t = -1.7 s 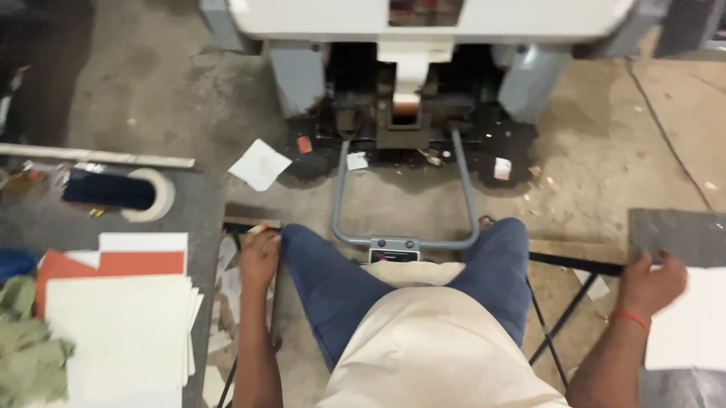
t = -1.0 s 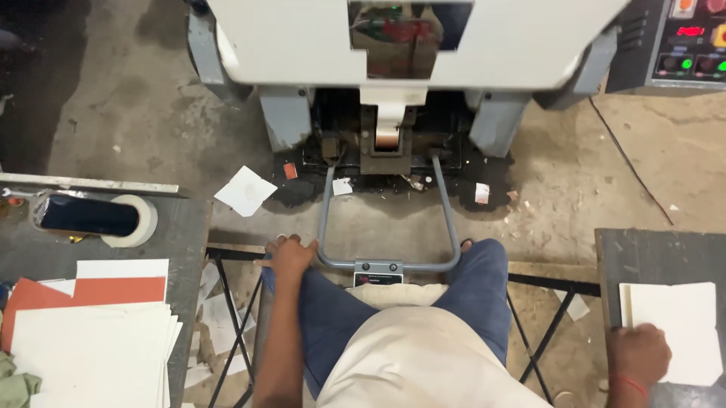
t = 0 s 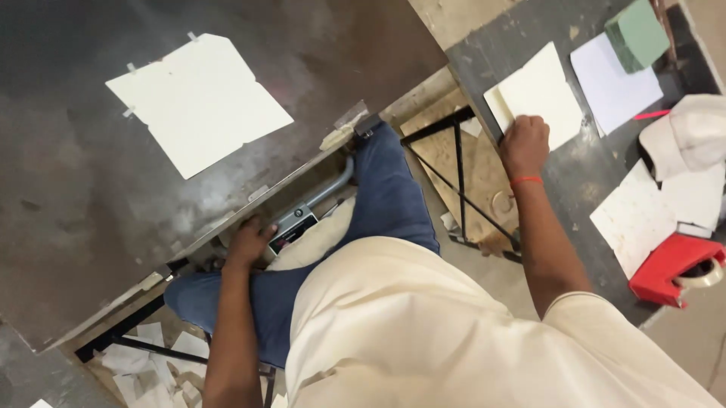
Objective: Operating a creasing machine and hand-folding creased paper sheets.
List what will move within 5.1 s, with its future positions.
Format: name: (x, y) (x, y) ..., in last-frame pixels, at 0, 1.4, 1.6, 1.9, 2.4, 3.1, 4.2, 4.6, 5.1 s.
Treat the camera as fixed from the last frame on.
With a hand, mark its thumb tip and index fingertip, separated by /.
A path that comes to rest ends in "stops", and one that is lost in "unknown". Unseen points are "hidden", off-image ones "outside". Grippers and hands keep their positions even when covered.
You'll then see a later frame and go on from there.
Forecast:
grey metal lever bar: (292, 219) (270, 219) (270, 219) (270, 219) (274, 218) (275, 217) (266, 231) (264, 235) (188, 279)
white notched paper sheet: (537, 100) (512, 97) (507, 101) (512, 104) (511, 108) (506, 102) (498, 94) (166, 132) (160, 140)
right hand: (513, 128)/(517, 131) (474, 128)/(475, 90) (471, 129)/(477, 92) (475, 116)/(484, 92) (474, 111)/(474, 93) (473, 119)/(510, 93) (503, 112)/(499, 104) (243, 143)/(233, 142) (251, 146)/(249, 141)

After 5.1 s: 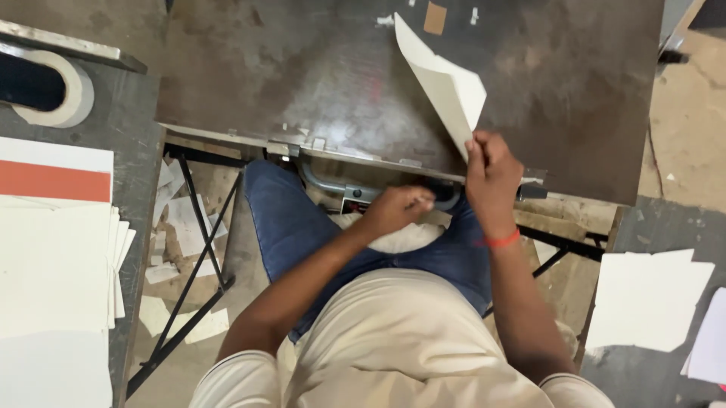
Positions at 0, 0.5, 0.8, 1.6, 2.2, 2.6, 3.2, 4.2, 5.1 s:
grey metal lever bar: (365, 194) (365, 194) (365, 194) (377, 197) (374, 195) (378, 197) stops
white notched paper sheet: (445, 85) (436, 140) (445, 151) (448, 102) (438, 53) (441, 58) hidden hidden (420, 99)
white notched paper sheet: (647, 300) (647, 300) (647, 300) (647, 300) (647, 300) (647, 300) (647, 300) (677, 295) (462, 107)
left hand: (422, 206)/(424, 197) (420, 196)/(419, 176) (415, 196)/(420, 184) (400, 208)/(400, 180) (381, 210)/(389, 192) (385, 208)/(392, 193) (299, 174)/(288, 170) (298, 161)/(291, 157) (420, 198)/(432, 140)
right hand: (471, 141)/(473, 136) (421, 205)/(427, 176) (424, 203)/(428, 180) (457, 151)/(444, 132) (436, 112)/(429, 103) (425, 110)/(434, 90) (434, 20)/(437, 3) (642, 309)/(640, 316) (474, 147)/(462, 125)

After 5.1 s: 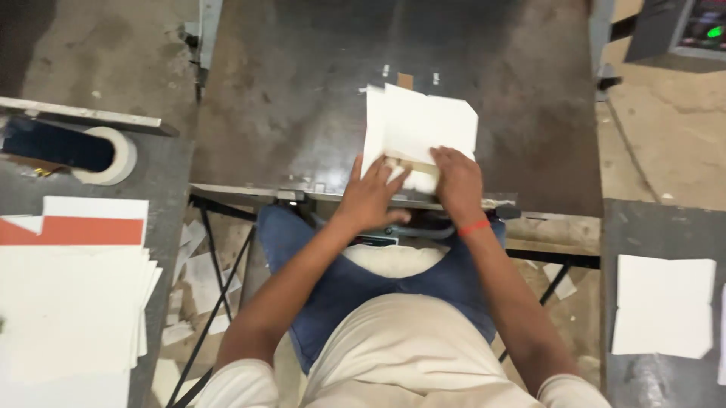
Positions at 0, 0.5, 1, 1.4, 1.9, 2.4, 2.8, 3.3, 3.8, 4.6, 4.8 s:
white notched paper sheet: (391, 130) (56, 308) hidden hidden hidden (78, 326) (78, 326) hidden hidden hidden hidden
white notched paper sheet: (429, 134) (422, 35) hidden hidden hidden (421, 102) (253, 219) (68, 317) stops
white notched paper sheet: (664, 306) (664, 306) (664, 306) (642, 291) (654, 298) (573, 154) (415, 94) hidden hidden hidden (435, 58)
white notched paper sheet: hidden hidden hidden hidden hidden (650, 305) (650, 305) (650, 305) (676, 296) (708, 274) (631, 134)
left hand: (407, 218)/(409, 166) (96, 344)/(83, 330) (195, 245)/(192, 239) (334, 223)/(327, 215) (354, 230)/(353, 223) (429, 182)/(428, 163) (247, 266)/(257, 248) (171, 303)/(153, 298) (359, 220)/(360, 210) (400, 217)/(406, 215) (439, 154)/(440, 144)
right hand: (447, 167)/(433, 149) (413, 70)/(427, 52) (616, 242)/(621, 232) (646, 284)/(684, 287) (594, 302)/(625, 311) (559, 227)/(560, 205) (429, 131)/(411, 124) (452, 98)/(457, 97) (592, 269)/(621, 278) (674, 315)/(670, 305) (607, 199)/(616, 181)

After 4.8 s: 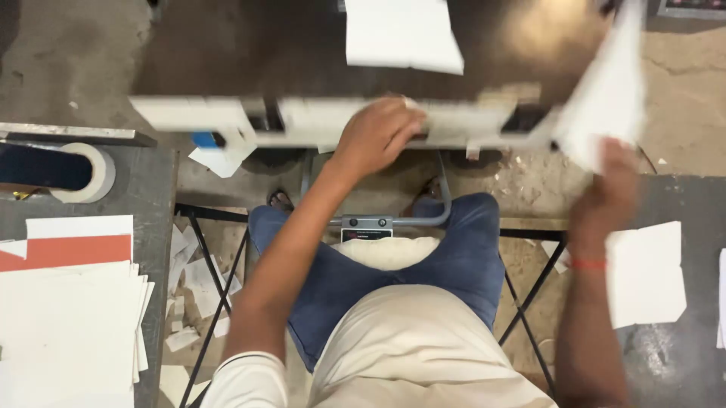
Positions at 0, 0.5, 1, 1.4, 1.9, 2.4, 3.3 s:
white notched paper sheet: (402, 32) (226, 211) (64, 339) hidden hidden hidden hidden
white notched paper sheet: (605, 96) (375, 81) outside hidden hidden hidden (49, 323)
white notched paper sheet: (647, 274) (647, 274) (647, 274) (701, 208) (654, 256) (675, 258) (633, 257)
left hand: (415, 134)/(416, 124) (228, 258)/(230, 240) (156, 316)/(136, 313) (299, 168)/(299, 170) (308, 183)/(317, 191) (304, 182)/(316, 185) (371, 197)/(422, 163)
right hand: (593, 167)/(601, 147) (406, 117)/(388, 109) (448, 7)/(428, 6) (689, 255)/(686, 240) (613, 285)/(639, 270) (630, 288)/(633, 287) (582, 277)/(630, 276)

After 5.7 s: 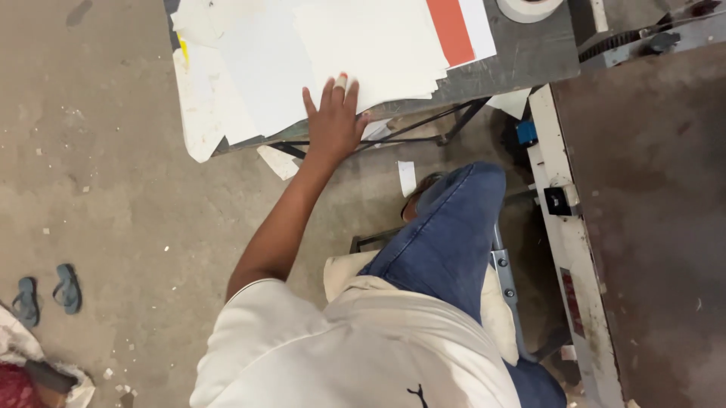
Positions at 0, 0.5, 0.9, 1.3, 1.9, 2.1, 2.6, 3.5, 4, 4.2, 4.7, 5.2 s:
white notched paper sheet: hidden hidden hidden hidden hidden hidden hidden (604, 321) (621, 294) (568, 231) (346, 26) hidden
white notched paper sheet: (369, 51) (531, 167) (666, 262) outside (720, 371) (676, 359) (679, 370) (608, 374) (599, 344) (607, 366) (575, 349) outside
left hand: (369, 120)/(353, 80) (482, 196)/(499, 187) (541, 266)/(557, 268) (558, 297)/(569, 296) (567, 286)/(588, 264) (549, 252)/(559, 250) (551, 266)/(561, 262) (570, 264)/(572, 284) (554, 266)/(560, 269) (523, 208)/(537, 186) (329, 63)/(302, 39) (533, 321)/(549, 313)

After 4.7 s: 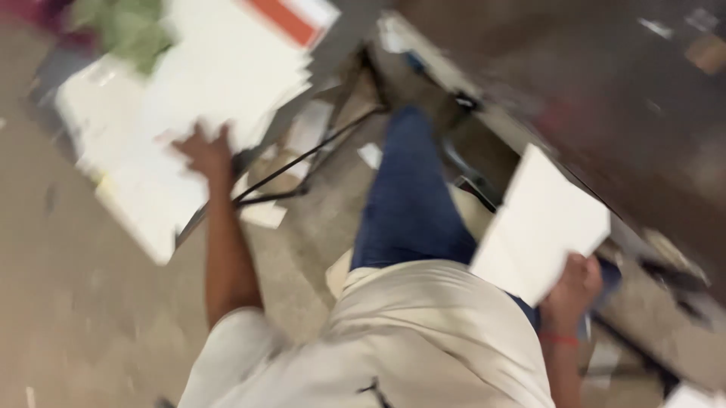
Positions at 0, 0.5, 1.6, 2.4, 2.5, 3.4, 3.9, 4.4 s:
white notched paper sheet: (542, 224) (614, 243) (574, 224) (575, 225) (575, 226) (576, 226) (569, 233) (567, 236)
left hand: (222, 128)/(191, 124) (506, 223)/(521, 207) (525, 226)/(531, 210) (526, 225)/(532, 213) (526, 225)/(532, 213) (525, 227)/(529, 213) (520, 231)/(524, 215) (513, 234)/(521, 220)
right hand: (576, 251)/(565, 250) (630, 307)/(623, 293) outside outside outside outside outside outside

